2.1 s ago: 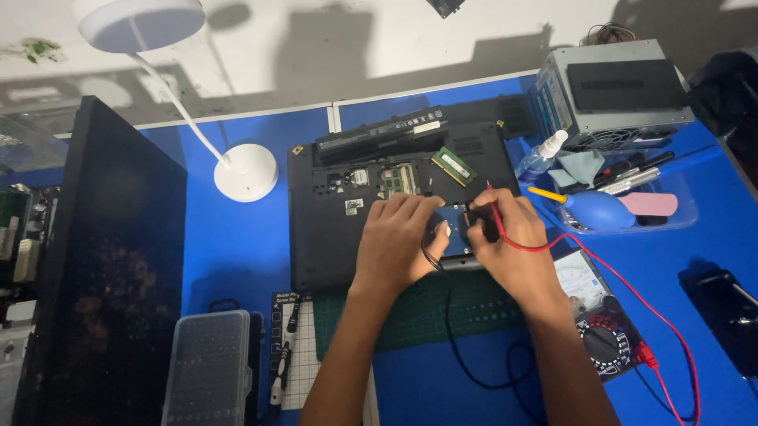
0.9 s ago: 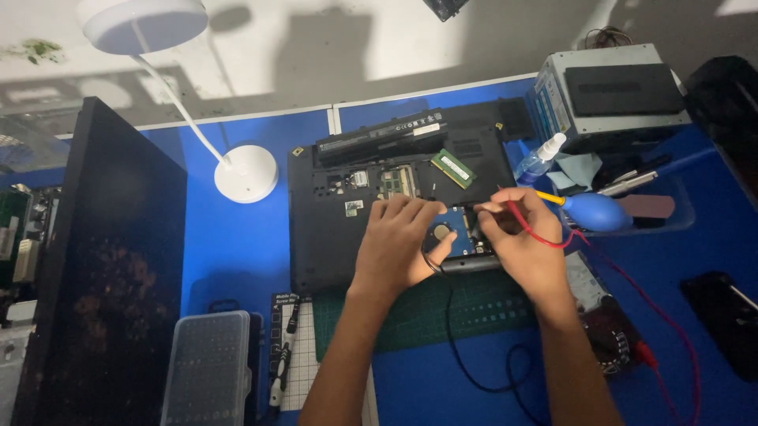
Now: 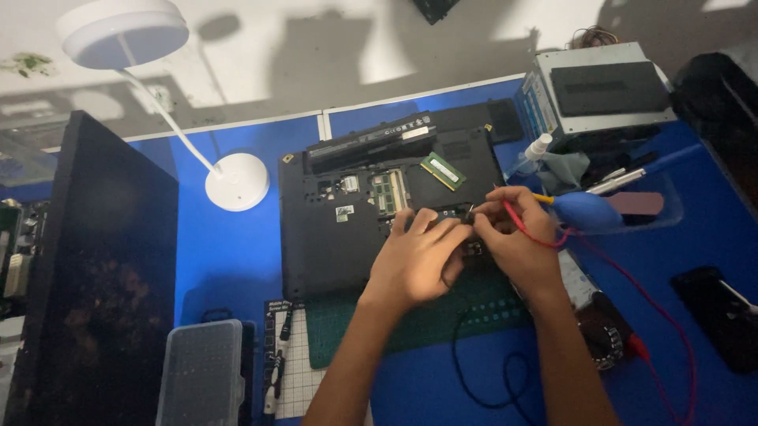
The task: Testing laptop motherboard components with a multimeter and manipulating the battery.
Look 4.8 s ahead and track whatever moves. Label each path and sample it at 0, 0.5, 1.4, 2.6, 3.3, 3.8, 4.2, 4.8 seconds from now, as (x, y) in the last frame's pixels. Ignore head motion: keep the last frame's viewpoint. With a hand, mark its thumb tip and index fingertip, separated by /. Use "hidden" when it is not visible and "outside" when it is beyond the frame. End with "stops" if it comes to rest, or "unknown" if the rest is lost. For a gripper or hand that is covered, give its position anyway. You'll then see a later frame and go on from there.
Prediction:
black multimeter probe: (462, 222) (465, 211) (452, 201) (451, 200) (449, 197) stops
left hand: (459, 261)/(467, 237) (473, 258)/(472, 228) (468, 266)/(469, 212) (462, 261)/(465, 207) stops
right hand: (478, 218)/(485, 199) (471, 227)/(477, 199) (471, 219)/(485, 200) (474, 211)/(485, 197) (471, 225)/(479, 212) (472, 223)/(480, 210) (469, 226)/(479, 214) (476, 204)/(484, 199)

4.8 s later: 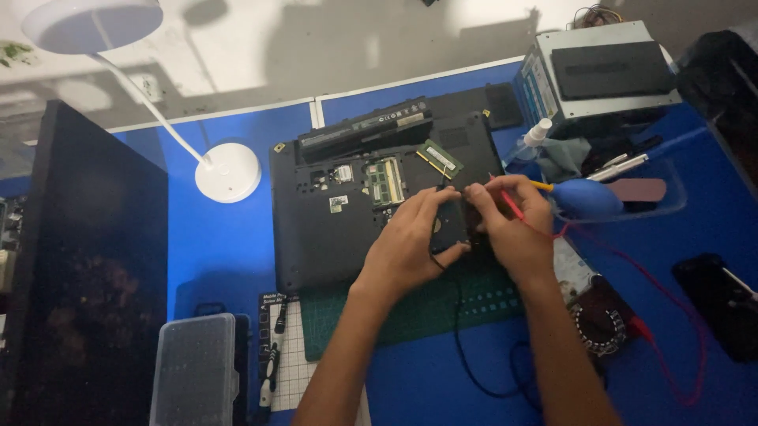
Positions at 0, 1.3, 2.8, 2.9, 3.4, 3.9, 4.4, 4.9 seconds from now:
red multimeter probe: (512, 205) (504, 213) (495, 169) (499, 174) (500, 178) (500, 182) stops
blue laptop hard drive: (443, 226) (445, 228) (446, 231) (445, 231) (428, 230) (412, 228) stops
green RAM stick: (439, 159) (439, 159) (439, 159) (439, 159) (438, 160) (445, 157) (395, 177) (385, 179)
left hand: (459, 249)/(458, 191) (449, 228)/(451, 195) (449, 230)/(463, 211) (448, 228)/(461, 210) (463, 240)/(463, 224) (426, 218)/(426, 206) (390, 188)/(388, 173) (389, 190)/(381, 177)
right hand: (472, 192)/(481, 187) (487, 183)/(469, 186) (502, 179)/(492, 175) (502, 181)/(489, 183) (449, 165)/(458, 155) (442, 166)/(449, 156) (421, 180)/(432, 160) (413, 183)/(418, 170)

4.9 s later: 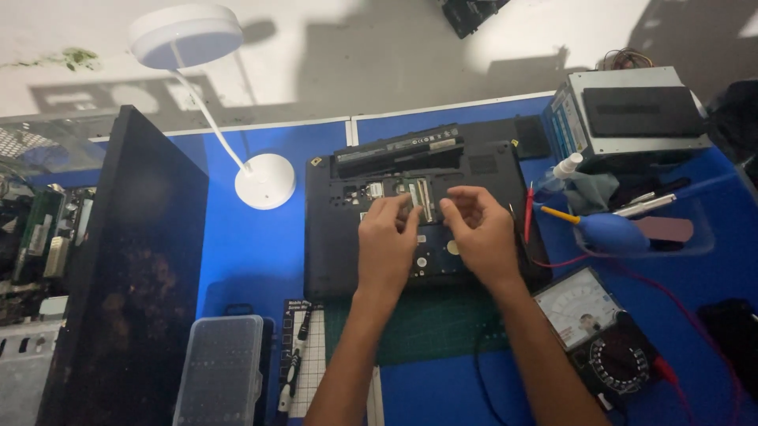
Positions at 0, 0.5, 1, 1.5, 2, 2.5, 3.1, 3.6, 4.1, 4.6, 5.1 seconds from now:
left hand: (419, 209)/(411, 197) (416, 215)/(412, 202) (419, 220)/(411, 212) (413, 220)/(414, 213) (422, 208)/(408, 212) (412, 198)/(402, 208) (404, 195)/(400, 209) (404, 193)/(400, 205) (402, 191)/(400, 206) (410, 194)/(403, 206) (408, 194)/(402, 204)

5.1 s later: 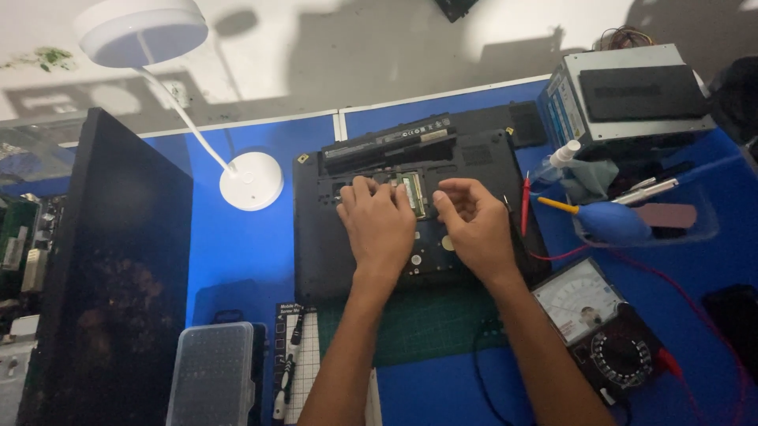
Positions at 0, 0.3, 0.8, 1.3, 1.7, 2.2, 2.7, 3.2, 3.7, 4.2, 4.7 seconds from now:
green RAM stick: (409, 194) (411, 194) (412, 172) (439, 195) (413, 189) (412, 193) stops
left hand: (400, 189)/(395, 200) (402, 188)/(395, 198) (408, 177)/(406, 184) (423, 190)/(434, 185) (406, 187)/(406, 179) (405, 190)/(406, 182) (405, 189)/(404, 182) (403, 189)/(405, 183) (408, 191)/(402, 180) (409, 192)/(403, 186) (408, 194)/(397, 197)

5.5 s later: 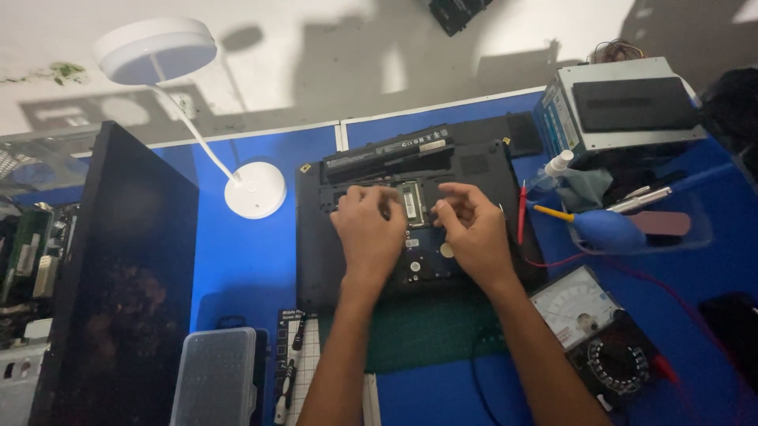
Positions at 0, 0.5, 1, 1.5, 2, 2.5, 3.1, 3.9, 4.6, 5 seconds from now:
long black cover panel with yellow sticker: (480, 127) (480, 127) (480, 127) (480, 127) (495, 129) (497, 126) (496, 108) (430, 197) (392, 183) (398, 201)
left hand: (392, 205)/(395, 199) (355, 188)/(356, 179) (398, 205)/(394, 193) (485, 144)/(476, 108) (485, 136)/(476, 115) (483, 134)/(477, 116) (484, 95)/(485, 89) (382, 196)/(380, 163) (336, 172)/(324, 156) (350, 200)/(335, 171)
right hand: (441, 204)/(440, 188) (443, 203)/(442, 188) (445, 201)/(441, 189) (471, 191)/(470, 181) (482, 165)/(482, 154) (488, 159)/(493, 142) (505, 151)/(501, 151) (487, 174)/(486, 162) (441, 194)/(461, 159) (447, 192)/(457, 168)

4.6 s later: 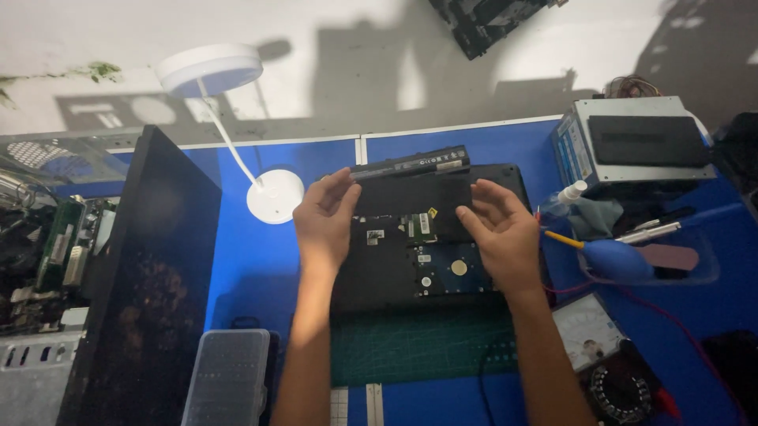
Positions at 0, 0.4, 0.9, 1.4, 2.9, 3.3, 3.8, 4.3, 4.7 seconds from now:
long black cover panel with yellow sticker: (411, 201) (415, 219) (423, 215) (443, 217) hidden hidden (506, 316) stops
black rectangular cover panel: (648, 140) (648, 140) (648, 140) (648, 140) (656, 141) (654, 145) (597, 136) (477, 225) (469, 255)
left hand: (357, 187)/(346, 170) (369, 214)/(356, 186) (384, 208)/(373, 186) (400, 198)/(389, 179) (624, 180)/(643, 121) (632, 178)/(630, 124) (582, 178)/(564, 114) (454, 267)/(444, 210) (453, 294)/(448, 236)
right hand: (456, 214)/(477, 181) (462, 212)/(473, 190) (464, 211)/(478, 192) (484, 211)/(487, 187) (595, 190)/(596, 180) (596, 191)/(595, 182) (596, 188)/(582, 190) (508, 214)/(525, 185) (477, 243)/(473, 219)

